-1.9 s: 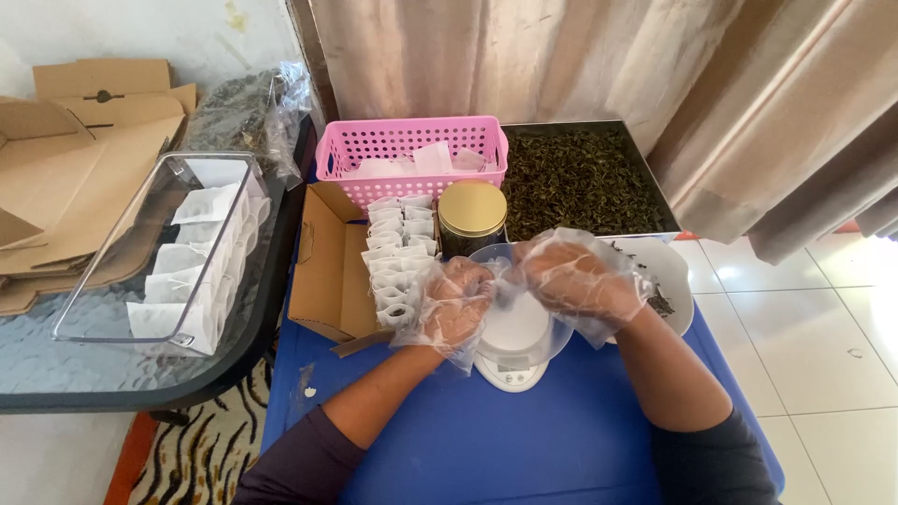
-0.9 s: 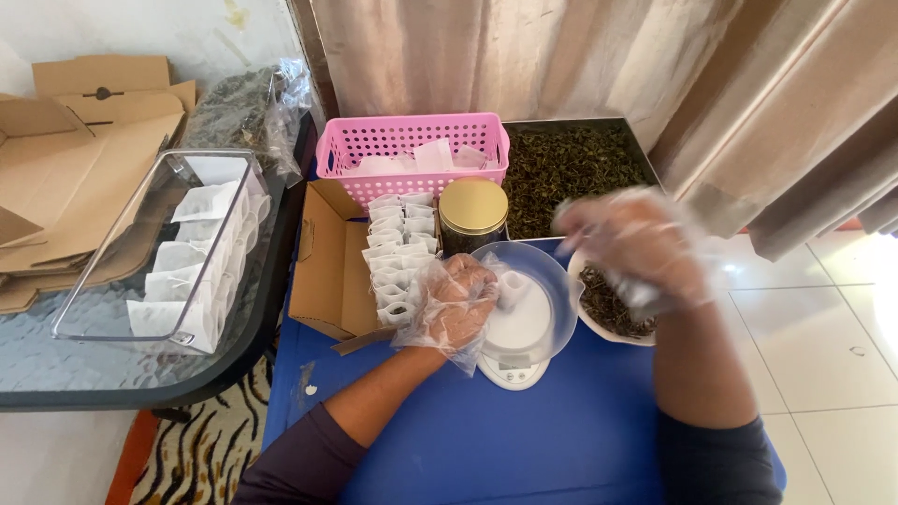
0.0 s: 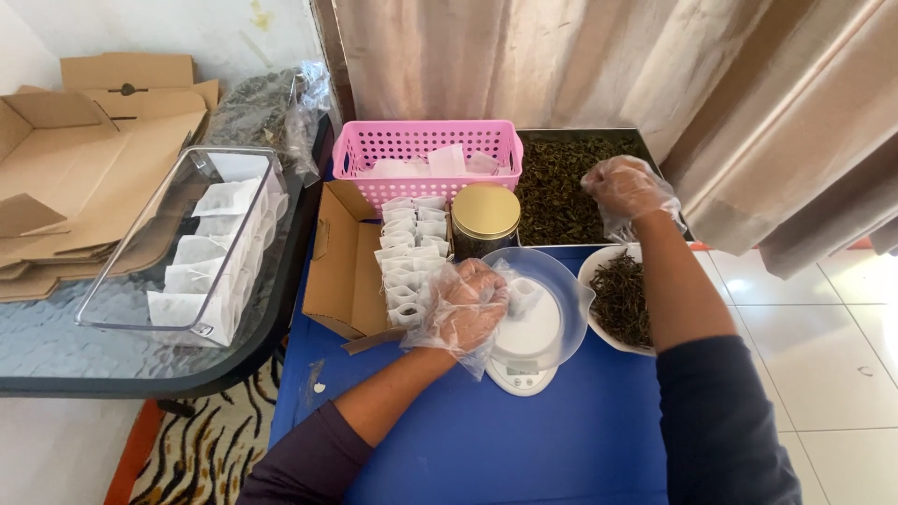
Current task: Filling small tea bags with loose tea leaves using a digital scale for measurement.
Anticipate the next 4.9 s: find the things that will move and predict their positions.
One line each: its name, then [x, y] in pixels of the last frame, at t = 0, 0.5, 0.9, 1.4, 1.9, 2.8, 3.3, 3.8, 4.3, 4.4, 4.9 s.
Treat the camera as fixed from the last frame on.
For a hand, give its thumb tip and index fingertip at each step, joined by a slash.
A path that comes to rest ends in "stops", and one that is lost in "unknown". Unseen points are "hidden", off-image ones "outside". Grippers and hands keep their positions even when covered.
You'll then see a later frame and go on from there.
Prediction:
right hand: [588, 185]/[587, 183] [560, 230]/[541, 232] [550, 282]/[534, 274] [550, 247]/[528, 253] [588, 232]/[623, 222] [616, 214]/[616, 213] [636, 222]/[646, 225] [598, 192]/[596, 187] [537, 273]/[531, 269] [539, 273]/[531, 274] [535, 264]/[528, 265]

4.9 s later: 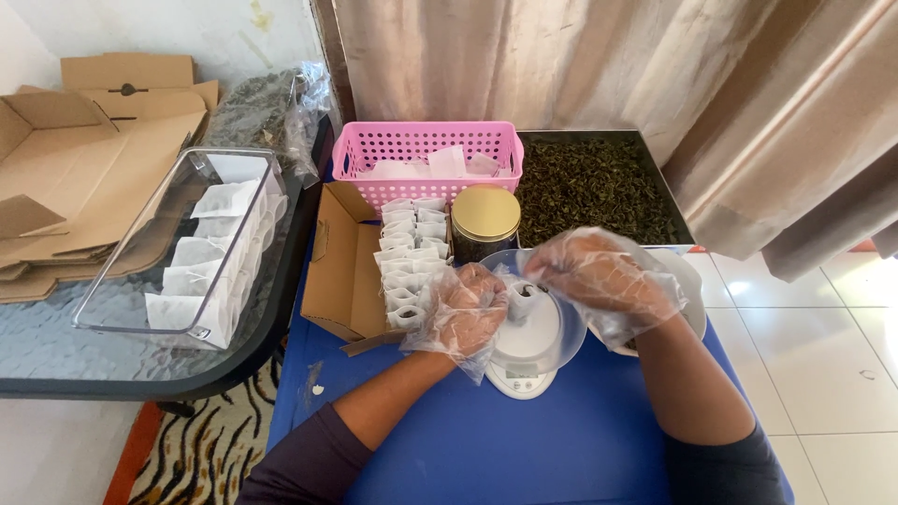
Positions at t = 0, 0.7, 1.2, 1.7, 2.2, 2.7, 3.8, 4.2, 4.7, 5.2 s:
right hand: [534, 266]/[527, 268] [540, 277]/[545, 261] [545, 284]/[551, 283] [570, 265]/[548, 279] [539, 276]/[524, 279] [620, 188]/[634, 188] [578, 223]/[568, 224] [546, 269]/[543, 273] [524, 285]/[526, 285] [542, 301]/[522, 295]

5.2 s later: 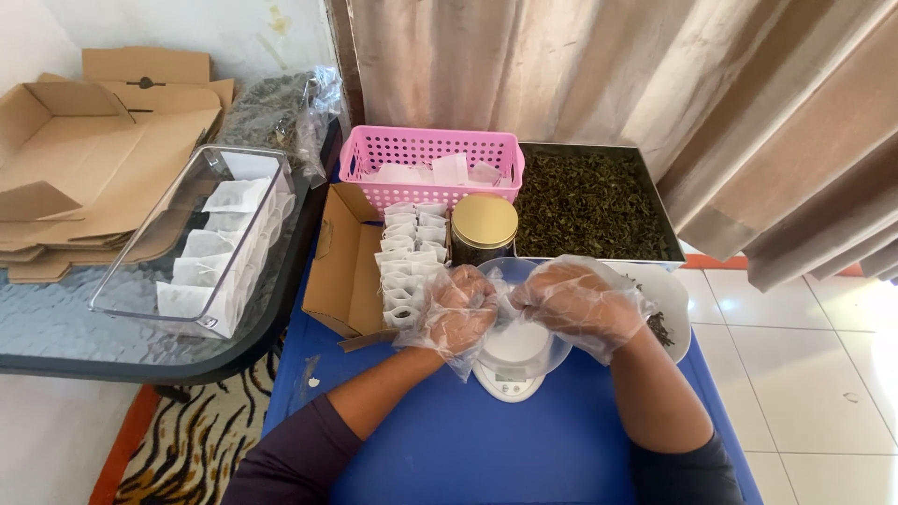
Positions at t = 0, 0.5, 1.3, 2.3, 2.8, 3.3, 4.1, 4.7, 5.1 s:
right hand: [531, 307]/[513, 300] [621, 219]/[618, 216] [585, 202]/[587, 206] [535, 274]/[543, 296] [518, 297]/[529, 304] [549, 265]/[525, 277] [513, 292]/[507, 289] [512, 298]/[511, 299] [521, 294]/[507, 288]

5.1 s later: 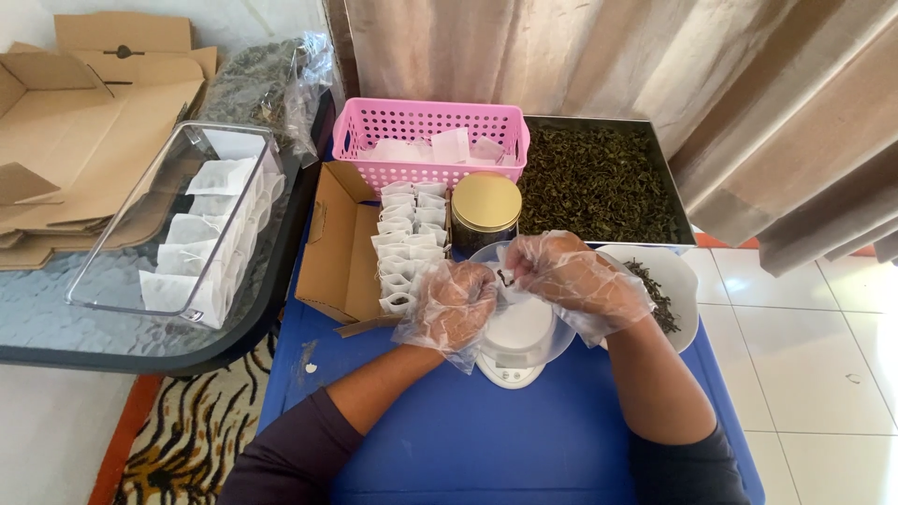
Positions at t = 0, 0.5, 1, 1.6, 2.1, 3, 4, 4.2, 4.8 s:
right hand: [521, 288]/[507, 280] [521, 275]/[512, 280] [502, 276]/[523, 277] [512, 282]/[514, 276] [519, 262]/[517, 256] [661, 235]/[648, 208] [608, 199]/[611, 198] [608, 206]/[616, 208] [535, 266]/[527, 271]

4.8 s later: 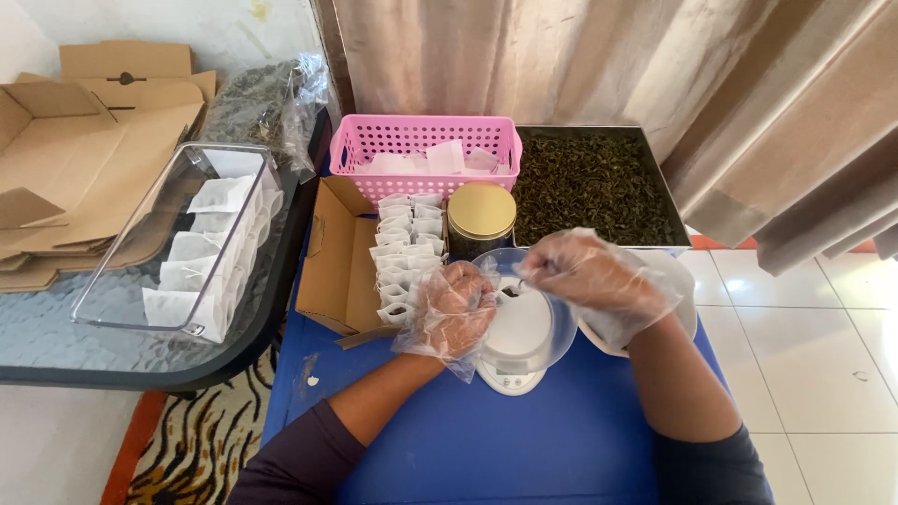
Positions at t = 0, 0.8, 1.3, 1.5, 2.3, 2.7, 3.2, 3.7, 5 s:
right hand: [529, 271]/[521, 276] [513, 294]/[505, 300] [520, 282]/[490, 300] [551, 265]/[512, 285] [658, 214]/[654, 206] [596, 210]/[593, 191] [605, 197]/[604, 195] [592, 203]/[591, 197] [522, 278]/[529, 292]

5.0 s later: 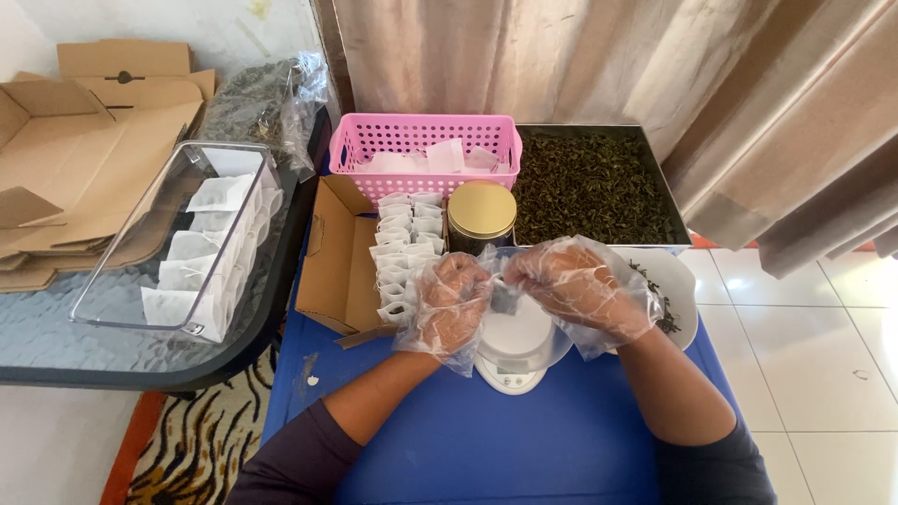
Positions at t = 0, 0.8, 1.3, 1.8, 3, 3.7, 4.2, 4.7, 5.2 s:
small white tea bag: [504, 295] [503, 296] [526, 284] [518, 300] [518, 300] [515, 308] [522, 316] [492, 297] [429, 299]
left hand: [487, 281]/[485, 285] [485, 285]/[483, 288] [566, 339]/[563, 327] [542, 491]/[550, 489] [544, 499]/[551, 492] [535, 496]/[544, 490] [538, 499]/[549, 492] [542, 500]/[551, 493] [542, 492]/[546, 485]
right hand: [521, 277]/[528, 291] [528, 298]/[536, 299] [534, 295]/[519, 285] [549, 260]/[554, 265] [578, 260]/[568, 241] [514, 274]/[518, 278] [513, 297]/[499, 282] [547, 273]/[503, 274] [451, 265]/[457, 272]

